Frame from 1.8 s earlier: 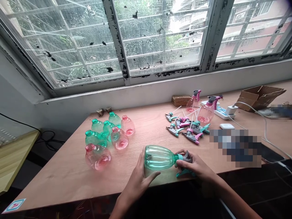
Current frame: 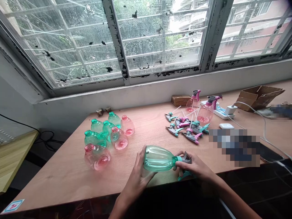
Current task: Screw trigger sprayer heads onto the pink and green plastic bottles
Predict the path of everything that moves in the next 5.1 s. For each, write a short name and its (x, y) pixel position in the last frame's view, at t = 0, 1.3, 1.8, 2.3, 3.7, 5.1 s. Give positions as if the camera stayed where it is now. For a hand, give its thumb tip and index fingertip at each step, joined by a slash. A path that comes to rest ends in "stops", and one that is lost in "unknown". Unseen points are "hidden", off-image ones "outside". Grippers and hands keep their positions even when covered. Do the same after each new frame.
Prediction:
green plastic bottle: (159, 158) (161, 156) (160, 156) (160, 156) (165, 158) (162, 177)
teal and grey trigger sprayer head: (184, 162) (186, 159) (185, 158) (185, 159) (190, 160) (201, 187)
left hand: (157, 171)/(146, 146) (151, 164)/(147, 147) (151, 163)/(146, 147) (151, 164)/(147, 147) (153, 169)/(150, 150) (139, 176)/(146, 150)
right hand: (176, 163)/(176, 160) (177, 159)/(175, 155) (177, 159)/(174, 155) (177, 160)/(174, 155) (180, 159)/(177, 155) (187, 193)/(185, 173)

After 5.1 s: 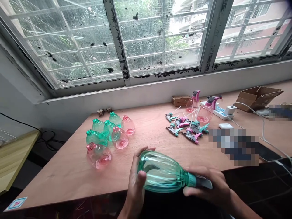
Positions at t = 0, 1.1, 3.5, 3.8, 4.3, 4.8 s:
green plastic bottle: (162, 172) (167, 102) (170, 107) stops
teal and grey trigger sprayer head: (199, 181) (171, 92) (173, 95) stops
pink plastic bottle: (120, 138) (118, 136) (149, 149) (153, 150) (161, 153) (160, 153)
pink and grey trigger sprayer head: (183, 123) (183, 123) hidden (216, 151) (190, 154) (185, 154)
left hand: (141, 173)/(146, 149) (127, 136)/(121, 127) (150, 158)/(146, 141) (153, 160)/(150, 143) (158, 163)/(154, 145) (163, 166)/(148, 141)
right hand: (186, 190)/(185, 171) (168, 96)/(172, 95) unknown

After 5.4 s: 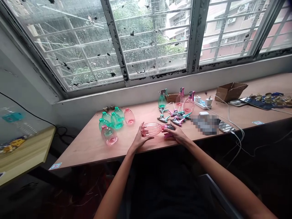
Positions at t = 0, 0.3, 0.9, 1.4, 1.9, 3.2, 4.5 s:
left hand: (153, 136)/(144, 123) (150, 132)/(146, 124) (152, 137)/(142, 124) (152, 138)/(141, 124) (150, 135)/(145, 125) (151, 138)/(142, 124) (147, 133)/(145, 127)

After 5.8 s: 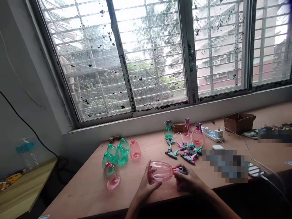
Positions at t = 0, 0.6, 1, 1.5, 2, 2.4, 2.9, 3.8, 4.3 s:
left hand: (161, 182)/(150, 161) (164, 186)/(151, 160) (157, 175)/(155, 165) (159, 178)/(156, 165) (159, 179)/(155, 163) (161, 184)/(152, 162) (162, 184)/(152, 161) stops

